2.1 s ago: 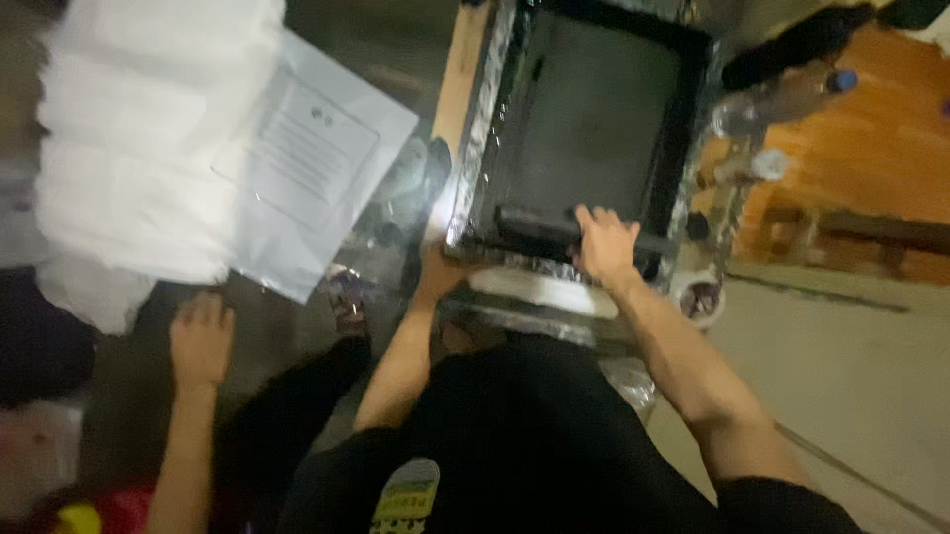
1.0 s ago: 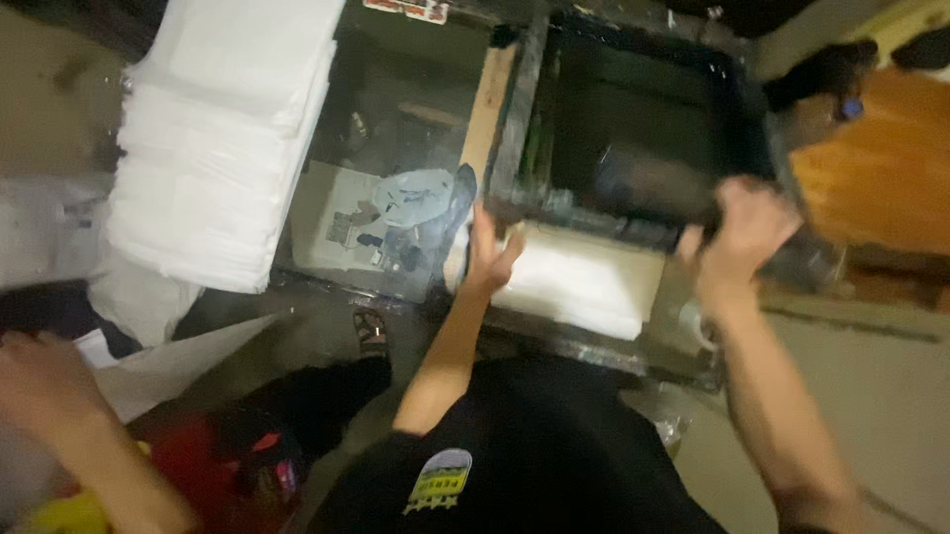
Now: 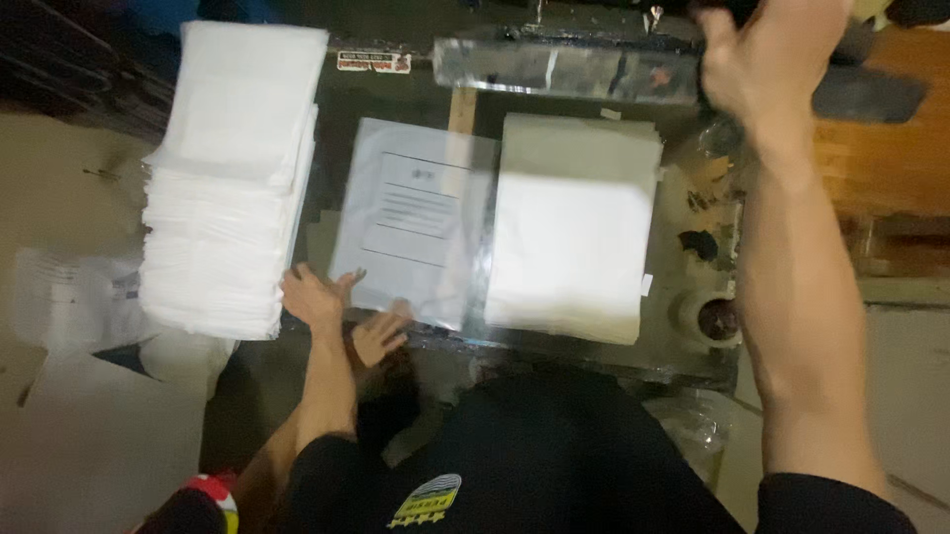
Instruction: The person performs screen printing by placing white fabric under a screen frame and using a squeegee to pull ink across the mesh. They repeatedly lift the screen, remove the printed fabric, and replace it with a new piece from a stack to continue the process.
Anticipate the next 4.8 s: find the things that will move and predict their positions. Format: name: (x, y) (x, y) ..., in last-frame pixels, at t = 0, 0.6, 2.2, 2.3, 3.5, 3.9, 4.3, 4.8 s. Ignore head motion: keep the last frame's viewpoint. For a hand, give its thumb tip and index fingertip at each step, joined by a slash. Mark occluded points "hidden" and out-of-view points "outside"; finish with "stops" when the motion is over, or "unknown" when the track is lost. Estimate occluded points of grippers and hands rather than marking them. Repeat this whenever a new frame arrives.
black squeegee: hidden (580, 257) hidden (743, 27) (620, 218) (617, 224) (615, 228) (612, 236)
screen printing frame: (579, 62) (570, 176) (599, 28) (584, 81) (587, 160) (587, 168) (587, 174) (586, 185)
white translucent sheet: (413, 223) (174, 419) hidden hidden hidden hidden hidden hidden
white translucent sheet: (572, 230) (572, 230) (422, 208) (398, 216) (386, 207) (386, 207) hidden hidden
white translucent sheet: hidden hidden (570, 217) (570, 217) (570, 217) (569, 218) (489, 215) (329, 269)
left hand: (358, 275)/(301, 270) (457, 272)/(469, 275) (350, 267)/(330, 235) (348, 271)/(340, 250) (470, 278)/(464, 275) (522, 282)/(514, 271) (417, 274)/(411, 253) (455, 283)/(461, 278)
right hand: (709, 7)/outside (581, 280)/(578, 241) outside (731, 58)/(751, 21) (600, 238)/(599, 205) unknown

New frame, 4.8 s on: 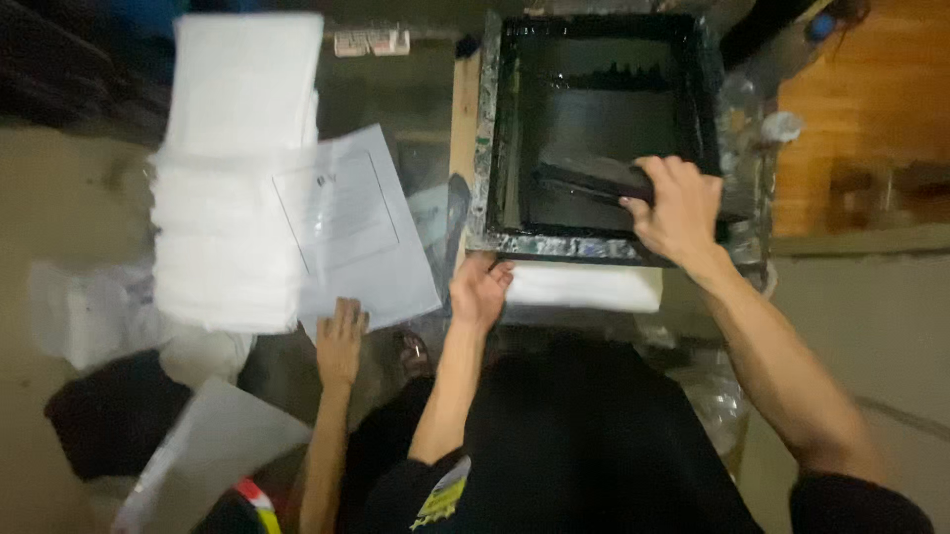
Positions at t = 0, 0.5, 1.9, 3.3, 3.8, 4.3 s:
black squeegee: (635, 188) (614, 89) hidden (636, 192) outside hidden
screen printing frame: (606, 136) (598, 112) hidden (605, 115) outside hidden
white translucent sheet: (582, 286) (582, 286) (398, 219) (376, 218) (376, 218) hidden
white translucent sheet: hidden hidden (589, 191) (589, 191) (593, 182) (400, 183)
left hand: (476, 252)/(481, 247) (389, 297)/(394, 304) (336, 257)/(321, 234) (500, 255)/(466, 231) (540, 236)/(536, 241) (341, 251)/(312, 224)
right hand: (633, 210)/(641, 170) (609, 113)/(606, 88) unknown

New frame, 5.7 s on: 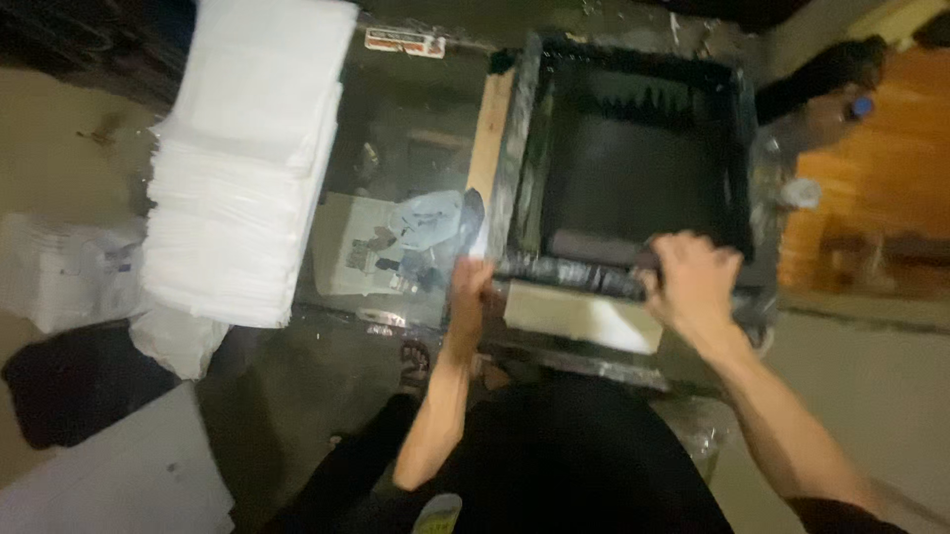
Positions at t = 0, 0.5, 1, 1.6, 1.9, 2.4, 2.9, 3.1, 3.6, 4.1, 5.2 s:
black squeegee: (646, 255) hidden hidden (656, 75) (645, 114) (608, 270) (634, 147) (635, 260) outside hidden (638, 107)
screen printing frame: (631, 166) hidden hidden (621, 172) (621, 170) (620, 170) (618, 173) (628, 169) (660, 35) outside (615, 159)
white translucent sheet: (582, 319) (616, 224) (396, 215) (391, 224) (391, 224) (391, 224) (391, 224) (391, 224) (391, 224) hidden hidden
white translucent sheet: hidden hidden (637, 223) (637, 223) (637, 223) (637, 223) (637, 223) (637, 223) (614, 211) (618, 188) hidden
left hand: (489, 267)/(492, 258) (566, 282)/(555, 282) (362, 287)/(350, 256) (546, 288)/(503, 256) (540, 286)/(511, 263) (528, 287)/(486, 263) (528, 279)/(490, 280) (535, 286)/(494, 287) (554, 285)/(543, 286) (511, 268)/(514, 257) (498, 267)/(498, 280)

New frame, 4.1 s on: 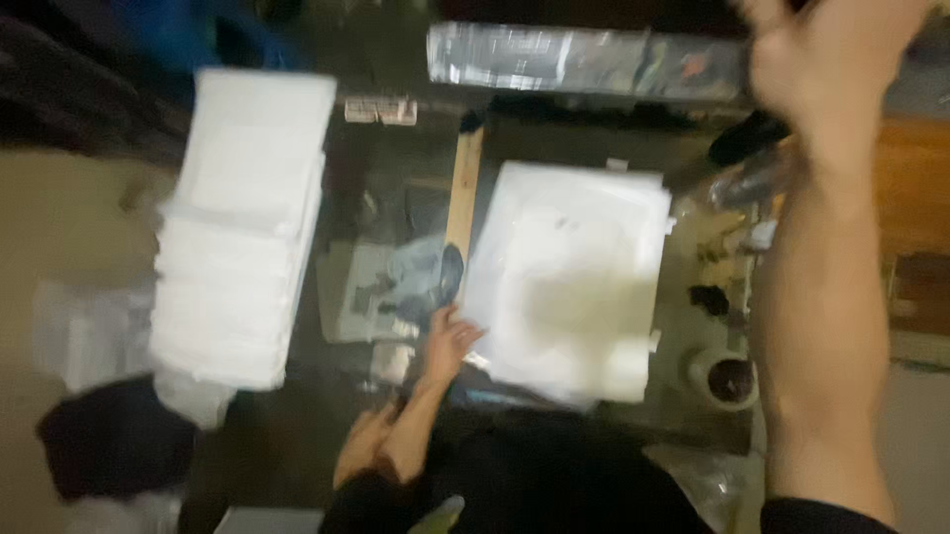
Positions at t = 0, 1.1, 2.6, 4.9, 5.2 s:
black squeegee: hidden (592, 183) (696, 131) hidden (680, 153)
screen printing frame: (594, 56) (573, 235) (569, 179) hidden (561, 204)
white translucent sheet: hidden (560, 380) (378, 306) hidden hidden
white translucent sheet: hidden hidden (567, 318) (408, 298) (388, 333)
white translucent sheet: hidden hidden hidden (575, 284) (574, 303)
left hand: (481, 344)/(485, 332) (470, 343)/(471, 354) (309, 353)/(286, 327) (340, 344)/(326, 346) (528, 307)/(524, 289)
right hand: (733, 15)/outside (591, 200)/(587, 180) (693, 144)/(723, 106) unknown

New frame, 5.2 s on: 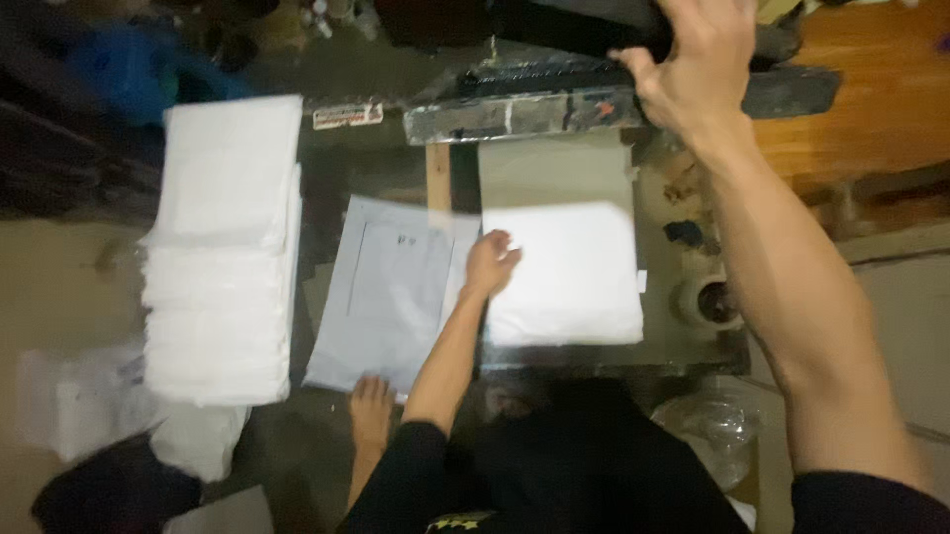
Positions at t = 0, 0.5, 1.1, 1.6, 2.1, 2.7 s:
black squeegee: (631, 30) outside outside outside (627, 5) (569, 251)
screen printing frame: (534, 104) (537, 15) (527, 3) outside (538, 88) (543, 170)
white translucent sheet: (561, 245) (561, 248) (557, 236) (555, 230) (555, 233) (551, 316)
left hand: (519, 249)/(512, 235) (626, 153)/(604, 144) (564, 151)/(551, 150) (569, 123)/(551, 100) (496, 249)/(460, 229) (496, 305)/(463, 304)
right hand: (619, 52)/outside outside outside outside (616, 46)/outside (570, 264)/(562, 244)

